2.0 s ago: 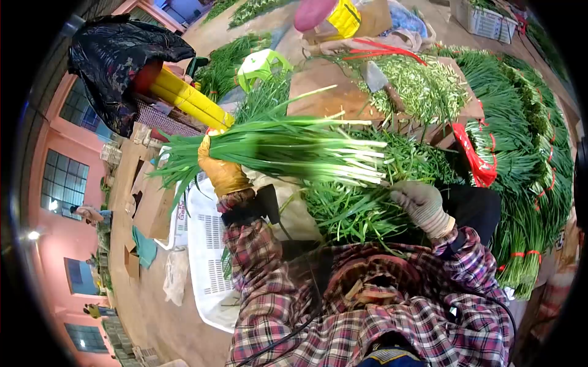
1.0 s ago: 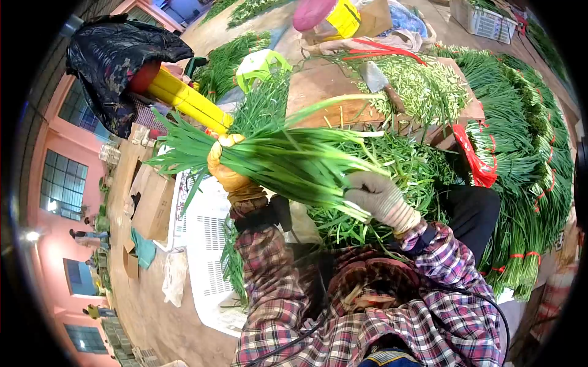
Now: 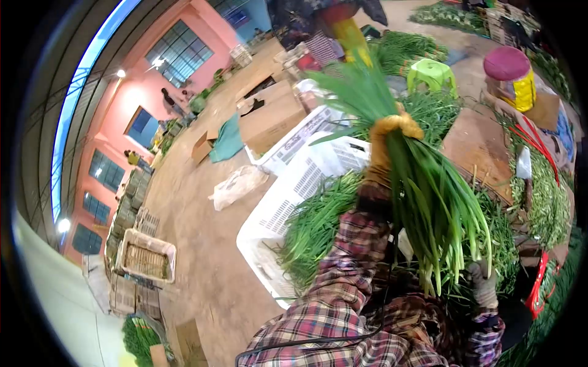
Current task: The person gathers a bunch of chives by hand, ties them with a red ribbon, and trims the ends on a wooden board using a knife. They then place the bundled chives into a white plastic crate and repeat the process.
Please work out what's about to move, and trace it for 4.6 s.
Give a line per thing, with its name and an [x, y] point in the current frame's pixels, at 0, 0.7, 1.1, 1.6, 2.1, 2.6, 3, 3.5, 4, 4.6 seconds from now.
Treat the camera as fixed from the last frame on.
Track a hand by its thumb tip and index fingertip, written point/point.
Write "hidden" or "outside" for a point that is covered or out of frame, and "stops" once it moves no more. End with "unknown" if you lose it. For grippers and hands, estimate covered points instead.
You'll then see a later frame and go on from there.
bunch of green chives: [413, 174] [453, 191] [432, 182] [459, 179] [489, 172] [494, 178] [491, 177] [484, 170] [485, 156] [485, 152]
left hand: [396, 116]/[400, 109] [408, 142]/[420, 130] [414, 127]/[425, 116] [470, 113]/[478, 115] [489, 129]/[487, 131] [489, 130]/[491, 138] [461, 128]/[449, 136] [469, 190]/[474, 198] [495, 181]/[497, 183] [485, 187]/[493, 186]
right hand: [474, 262]/[472, 262] [486, 198]/[465, 189] [448, 282]/[462, 227] [434, 264]/[438, 250] [492, 206]/[476, 199] [503, 209]/[486, 194] [495, 209]/[480, 198] [478, 192]/[486, 203] [500, 169]/[500, 176] [481, 190]/[488, 181]

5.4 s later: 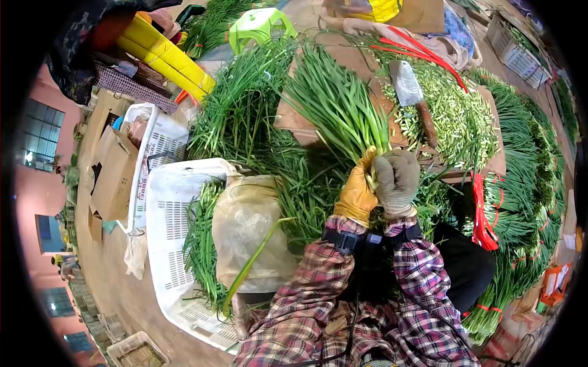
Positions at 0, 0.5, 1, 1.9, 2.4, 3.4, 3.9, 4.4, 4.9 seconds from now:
bunch of green chives: [342, 108] [351, 120] [326, 113] [363, 115] [362, 116] [312, 51] [329, 60] [343, 83] [344, 85]
red ribbon: hidden hidden hidden hidden [484, 215] [483, 159] [346, 107] [334, 106] [332, 109]
left hand: [368, 148]/[378, 150] [376, 151]/[388, 151] [313, 149]/[342, 150] [347, 153]/[363, 155] [340, 151]/[359, 159] [287, 97]/[323, 98] [335, 105]/[336, 108] [342, 124]/[343, 127] [344, 125]/[348, 130]
right hand: [378, 158]/[382, 161] [420, 182]/[415, 176] [326, 253]/[326, 230] [492, 227]/[495, 225] [494, 228]/[494, 226] [518, 190]/[516, 185] [393, 113]/[393, 114] [396, 117]/[392, 115] [394, 115]/[389, 112]

